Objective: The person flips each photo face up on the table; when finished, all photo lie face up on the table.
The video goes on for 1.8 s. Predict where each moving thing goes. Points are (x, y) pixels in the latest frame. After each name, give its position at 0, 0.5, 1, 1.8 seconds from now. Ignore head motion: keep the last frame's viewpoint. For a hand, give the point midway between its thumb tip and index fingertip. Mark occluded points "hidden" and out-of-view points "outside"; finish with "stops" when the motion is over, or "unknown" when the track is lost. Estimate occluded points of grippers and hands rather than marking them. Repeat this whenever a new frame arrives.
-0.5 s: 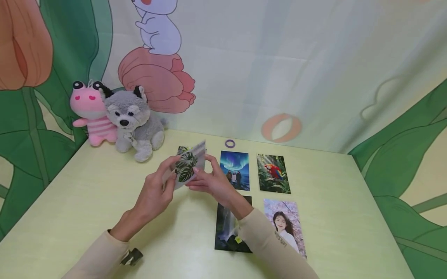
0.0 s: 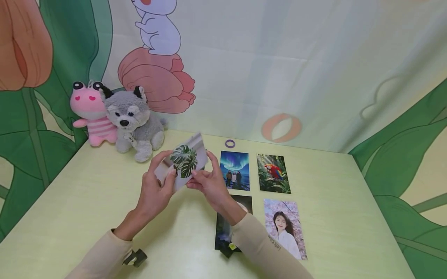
potted monstera plant photo: (182, 164) (182, 173) (183, 182) (177, 213)
left hand: (178, 160) (175, 166) (174, 184) (171, 216)
right hand: (200, 159) (205, 162) (204, 166) (195, 190)

